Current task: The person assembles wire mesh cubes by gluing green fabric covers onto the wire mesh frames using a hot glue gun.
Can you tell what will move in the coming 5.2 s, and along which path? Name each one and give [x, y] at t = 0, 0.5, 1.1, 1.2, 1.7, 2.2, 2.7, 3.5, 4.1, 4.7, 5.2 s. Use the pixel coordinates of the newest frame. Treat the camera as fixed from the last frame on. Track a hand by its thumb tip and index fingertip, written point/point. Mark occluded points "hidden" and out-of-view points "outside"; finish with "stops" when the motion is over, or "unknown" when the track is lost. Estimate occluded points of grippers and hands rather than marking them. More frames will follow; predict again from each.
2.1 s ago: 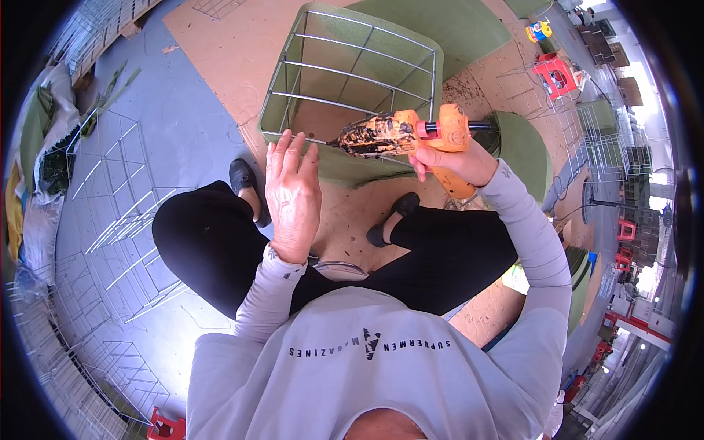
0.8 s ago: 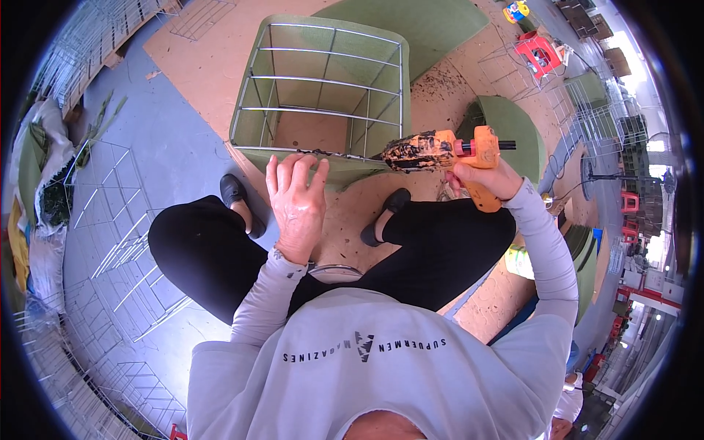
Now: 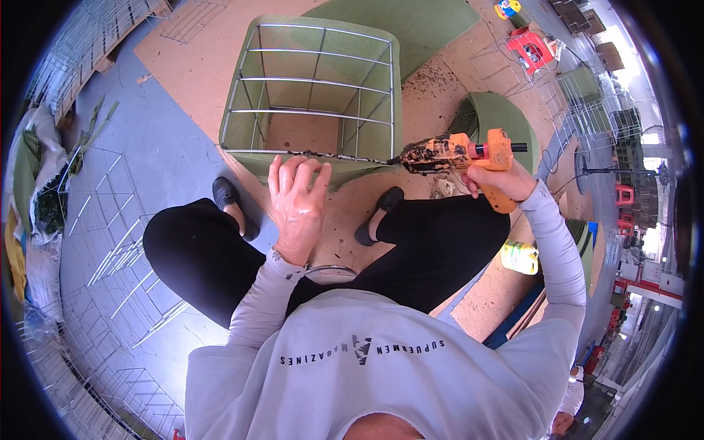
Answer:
orange hot glue gun: [464, 154] [469, 150] [468, 137] [467, 133] [467, 121] [464, 107] [461, 98] [459, 89] [463, 105] [463, 106] [464, 114]
left hand: [318, 183]/[327, 167] [343, 192]/[345, 172] [341, 193]/[345, 172] unknown
right hand: [467, 170]/[468, 174] [471, 167]/[474, 172] [468, 152]/[467, 148] [466, 149]/[465, 140] [465, 135]/[461, 129] [462, 120]/[457, 113] [458, 109]/[456, 110] [456, 99]/[454, 106] [462, 117]/[458, 115] [462, 116]/[458, 111] [464, 126]/[460, 123]

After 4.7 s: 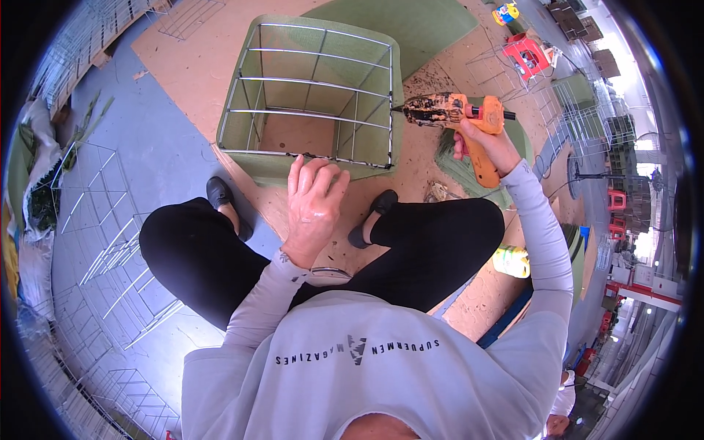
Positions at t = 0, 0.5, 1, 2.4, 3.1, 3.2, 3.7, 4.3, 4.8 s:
orange hot glue gun: [462, 112] [463, 120] [462, 122] [463, 154] [453, 153] [453, 153] [441, 149] [431, 144] [470, 115]
right hand: [461, 122]/[456, 117] [462, 132]/[459, 129] [463, 136]/[459, 131] [465, 167]/[471, 173] [456, 170]/[458, 171] [455, 169]/[457, 170] [442, 166]/[444, 168] [434, 159]/[435, 162] [486, 122]/[460, 120]

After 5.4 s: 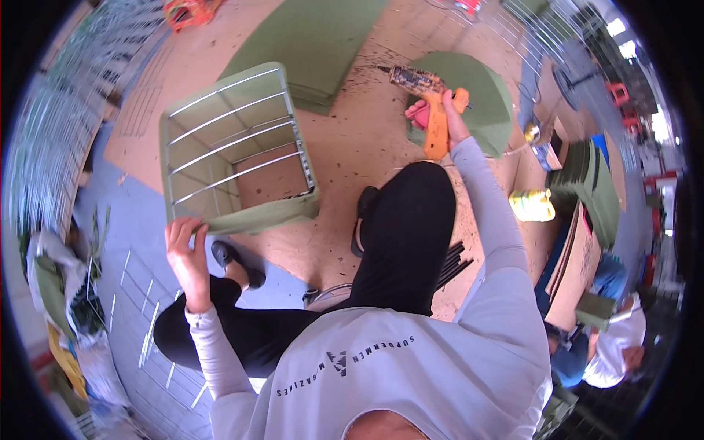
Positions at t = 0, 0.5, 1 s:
orange hot glue gun: [431, 93] [410, 186] [426, 210]
left hand: [202, 230]/[197, 224] [191, 236]/[189, 232] [187, 236]/[185, 231]
right hand: [446, 92]/[418, 100] [417, 183]/[400, 184] [435, 215]/[422, 210]

